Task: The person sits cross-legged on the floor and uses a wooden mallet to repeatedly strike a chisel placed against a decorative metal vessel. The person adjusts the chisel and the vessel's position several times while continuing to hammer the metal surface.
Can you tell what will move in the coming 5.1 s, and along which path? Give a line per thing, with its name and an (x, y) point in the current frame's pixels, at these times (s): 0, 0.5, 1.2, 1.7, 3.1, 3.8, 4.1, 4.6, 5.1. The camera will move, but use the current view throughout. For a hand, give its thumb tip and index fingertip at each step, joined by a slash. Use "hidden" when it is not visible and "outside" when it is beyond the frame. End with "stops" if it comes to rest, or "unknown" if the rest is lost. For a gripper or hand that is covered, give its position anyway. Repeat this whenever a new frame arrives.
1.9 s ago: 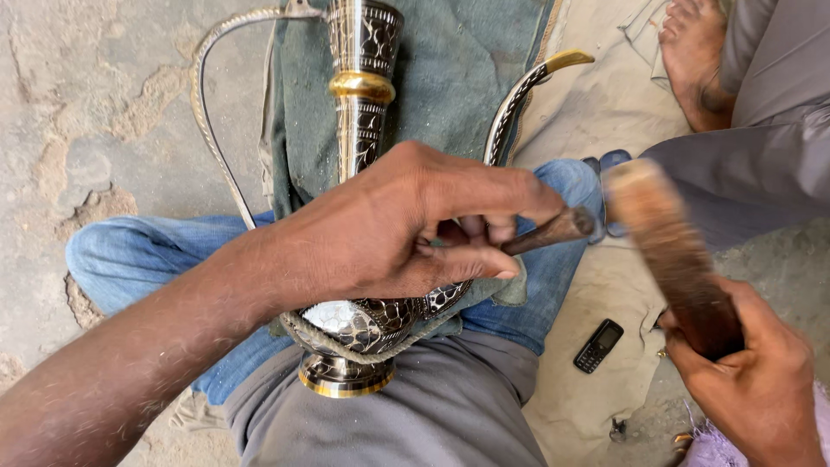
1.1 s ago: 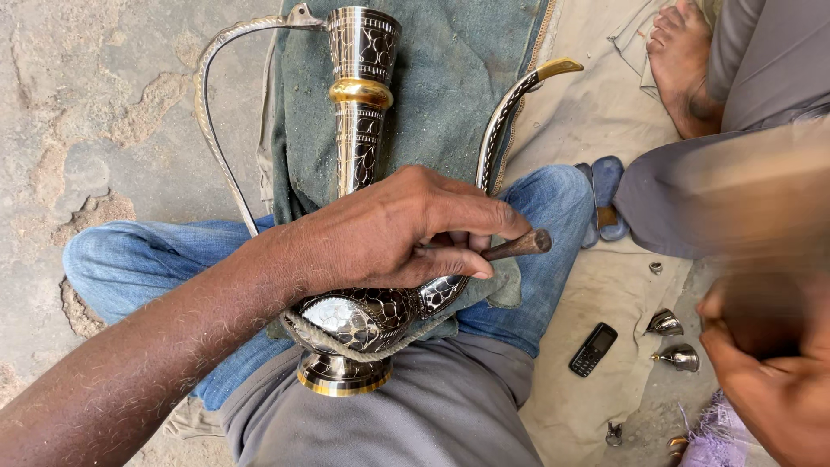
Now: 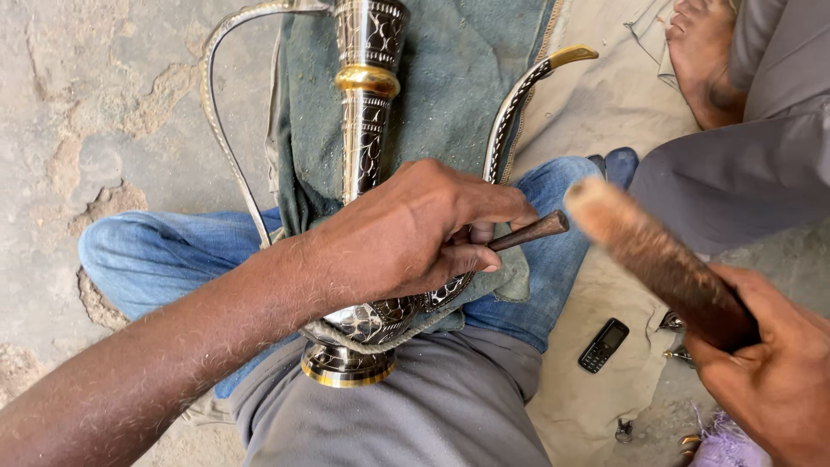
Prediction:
wooden mallet: (664, 266) (772, 290) (749, 244) (653, 275) (715, 265) (759, 290) (752, 159) (568, 260) (578, 178)
metal chisel: (519, 235) (513, 240) (518, 244) (510, 246) (505, 267) (485, 226) (415, 223) (185, 224) (286, 246)
left hand: (504, 272)/(539, 214) (493, 274)/(533, 220) (492, 278)/(528, 237) (491, 280)/(533, 234) (489, 298)/(542, 251) (477, 276)/(458, 240) (446, 253)/(440, 221) (205, 233)/(187, 219) (296, 244)/(264, 228)
right hand: (683, 313)/(705, 271) (687, 326)/(719, 283) (684, 323)/(716, 279) (676, 336)/(682, 297) (664, 326)/(689, 301) (724, 275)/(809, 236) (701, 277)/(723, 261) (535, 287)/(541, 271) outside

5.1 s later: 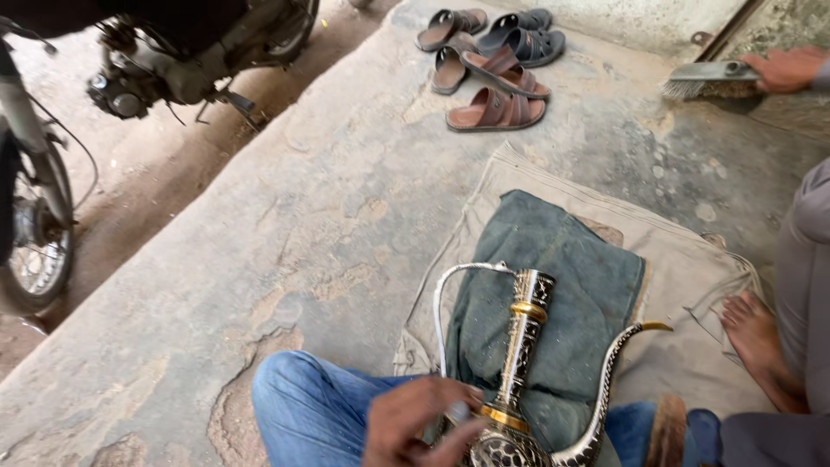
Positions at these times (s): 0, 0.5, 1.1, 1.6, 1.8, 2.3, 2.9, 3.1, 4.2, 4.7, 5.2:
wooden mallet: (667, 435) outside outside outside outside outside outside outside outside outside outside
metal chisel: (455, 415) (545, 418) (577, 419) outside outside outside outside outside outside outside outside
left hand: (461, 416)/(446, 397) (546, 411)/(551, 408) (583, 460)/(580, 433) outside/(666, 466) outside outside outside outside outside outside outside
right hand: (748, 256)/(732, 253) (734, 269)/(708, 261) outside outside outside outside outside outside outside outside outside

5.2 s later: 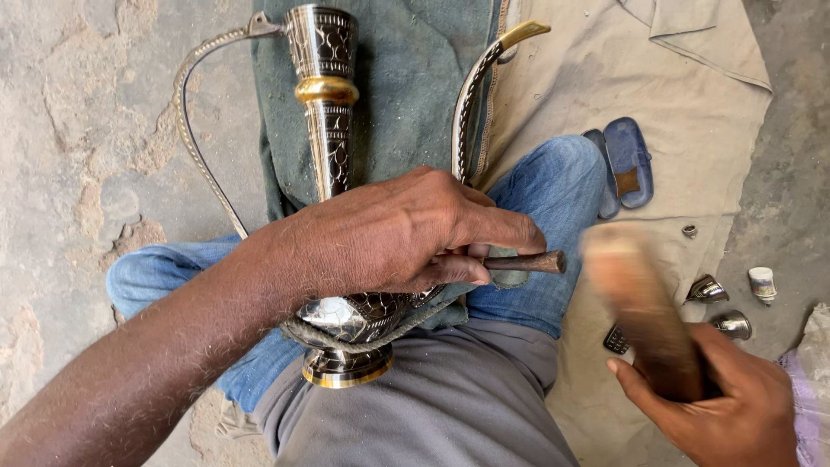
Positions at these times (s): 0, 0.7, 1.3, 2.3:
wooden mallet: (646, 318) (742, 315) (718, 306) (754, 367)
left hand: (491, 290)/(550, 252) (503, 288)/(563, 254) (472, 292)/(513, 251) (483, 289)/(526, 247)
right hand: (632, 367)/(660, 335) (635, 373)/(668, 358) (635, 370)/(659, 358) (656, 389)/(673, 366)

